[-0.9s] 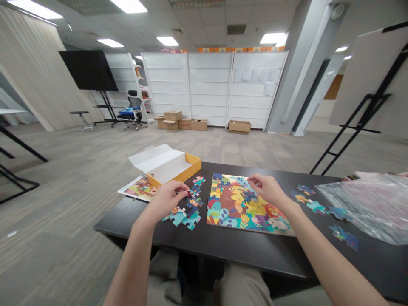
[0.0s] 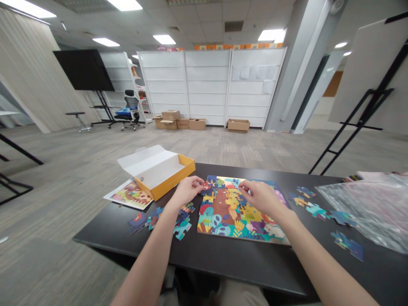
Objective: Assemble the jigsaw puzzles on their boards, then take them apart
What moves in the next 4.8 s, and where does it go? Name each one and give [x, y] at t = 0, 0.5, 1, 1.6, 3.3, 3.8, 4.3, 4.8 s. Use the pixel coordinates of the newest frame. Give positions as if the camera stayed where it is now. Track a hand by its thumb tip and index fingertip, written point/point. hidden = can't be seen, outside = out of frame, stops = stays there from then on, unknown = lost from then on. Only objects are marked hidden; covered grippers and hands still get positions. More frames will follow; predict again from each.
dark blue corner puzzle piece: [137, 222] [137, 222] [137, 222] hidden [191, 181] [209, 180] stops
left hand: [204, 187]/[205, 185] [206, 194]/[207, 189] [209, 196]/[210, 195] [155, 206]/[158, 206] [190, 179]/[193, 177] [203, 185]/[207, 180] [207, 187]/[211, 184] [209, 188]/[213, 185]

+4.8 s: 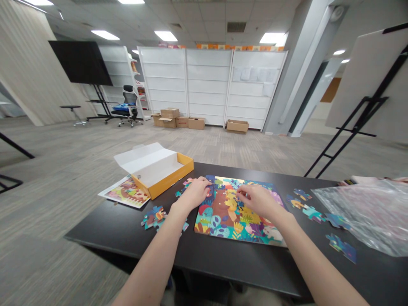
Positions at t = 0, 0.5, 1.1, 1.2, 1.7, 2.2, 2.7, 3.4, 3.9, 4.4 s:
teal and pink puzzle piece: [187, 183] [187, 183] [187, 183] [187, 183] [187, 183] [190, 183] [191, 182] [210, 179] [244, 185] [266, 195]
left hand: [207, 187]/[211, 185] [207, 186]/[210, 184] [208, 188]/[210, 184] [208, 188]/[210, 185] [206, 189]/[211, 183] [198, 182]/[202, 179] [188, 187]/[194, 185] [208, 183]/[206, 175] [235, 195]/[238, 188] [239, 213]/[240, 207]
right hand: [239, 193]/[238, 196] [239, 194]/[238, 197] [239, 193]/[238, 198] [238, 193]/[238, 198] [237, 194]/[238, 199] [238, 195]/[237, 198] [239, 194]/[238, 197] [243, 187]/[241, 187] [250, 186]/[248, 184] [268, 199]/[269, 197]

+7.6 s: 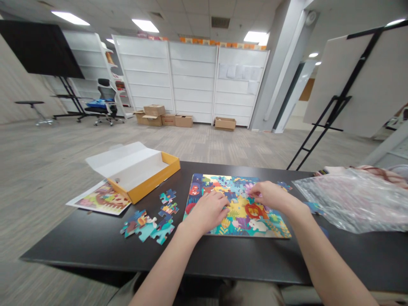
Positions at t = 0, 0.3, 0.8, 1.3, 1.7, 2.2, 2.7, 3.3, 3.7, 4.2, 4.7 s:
navy and orange puzzle piece: [169, 209] [169, 209] [169, 209] [169, 209] [169, 209] [169, 209] [168, 204] [200, 193] [221, 185] [233, 184] [234, 186]
left hand: [229, 209]/[227, 208] [228, 210]/[228, 208] [224, 206]/[224, 205] [165, 200]/[164, 196] [164, 200]/[168, 192] [167, 209]/[162, 204] [164, 207]/[168, 192] [208, 206]/[218, 186] [218, 204]/[224, 190] [233, 215]/[233, 206] [236, 219]/[236, 209]
right hand: [257, 200]/[251, 198] [257, 199]/[252, 201] [256, 201]/[250, 199] [250, 190]/[252, 194] [249, 187]/[251, 193] [248, 186]/[250, 192] [249, 185]/[250, 190] [227, 185]/[227, 188] [224, 189]/[223, 183] [230, 186]/[230, 184] [231, 188]/[230, 187]

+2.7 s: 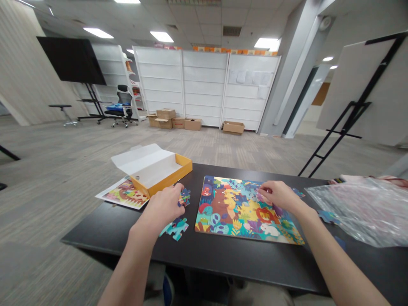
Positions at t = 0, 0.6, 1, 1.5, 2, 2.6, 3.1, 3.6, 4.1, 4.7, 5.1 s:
navy and orange puzzle piece: [184, 202] [214, 193] [234, 187] [245, 187] [246, 189] [244, 191] [245, 193] [244, 202] stops
light blue patterned puzzle piece: [237, 184] [237, 184] [237, 184] [237, 184] [237, 184] [237, 184] [237, 184] [237, 184] [234, 182] [219, 198] [202, 223]
left hand: [179, 205]/[183, 191] [220, 207]/[230, 188] [230, 205]/[236, 193] [245, 218]/[244, 209] [248, 221]/[247, 212] [247, 221]/[246, 212] [251, 225]/[250, 214] [250, 225]/[248, 216] [233, 212]/[235, 209] [221, 209]/[227, 198] [201, 229]/[204, 219]
right hand: [260, 190]/[261, 194] [239, 188]/[239, 191] [236, 191]/[235, 186] [241, 190]/[241, 187] [241, 191]/[240, 190] [241, 192]/[239, 190] [244, 194]/[242, 192] [239, 187]/[237, 186] [235, 186]/[232, 178] [225, 198]/[225, 193] [226, 194]/[225, 191]

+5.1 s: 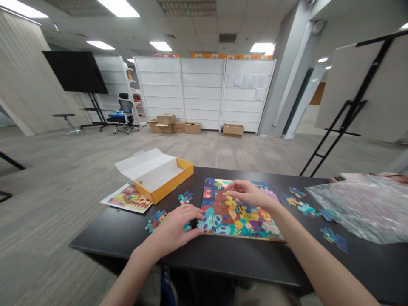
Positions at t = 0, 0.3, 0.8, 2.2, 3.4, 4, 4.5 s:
left hand: [204, 230]/[206, 220] [205, 232]/[208, 224] [208, 232]/[211, 224] [237, 222]/[234, 220] [237, 197]/[238, 195] stops
right hand: [227, 194]/[226, 192] [229, 191]/[229, 189] [243, 179]/[242, 180] [241, 201]/[237, 188] [250, 188]/[247, 187] stops

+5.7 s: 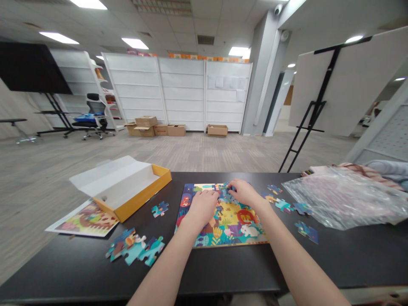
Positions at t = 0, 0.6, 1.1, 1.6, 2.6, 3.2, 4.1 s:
dark teal puzzle piece: [302, 209] [302, 209] [302, 209] [302, 209] hidden [304, 205] [217, 182]
right hand: [230, 191]/[228, 189] [230, 191]/[228, 189] [230, 191]/[228, 189] [230, 191]/[228, 189] [281, 190]/[273, 188] [307, 209]/[297, 203] [218, 178]/[214, 180]

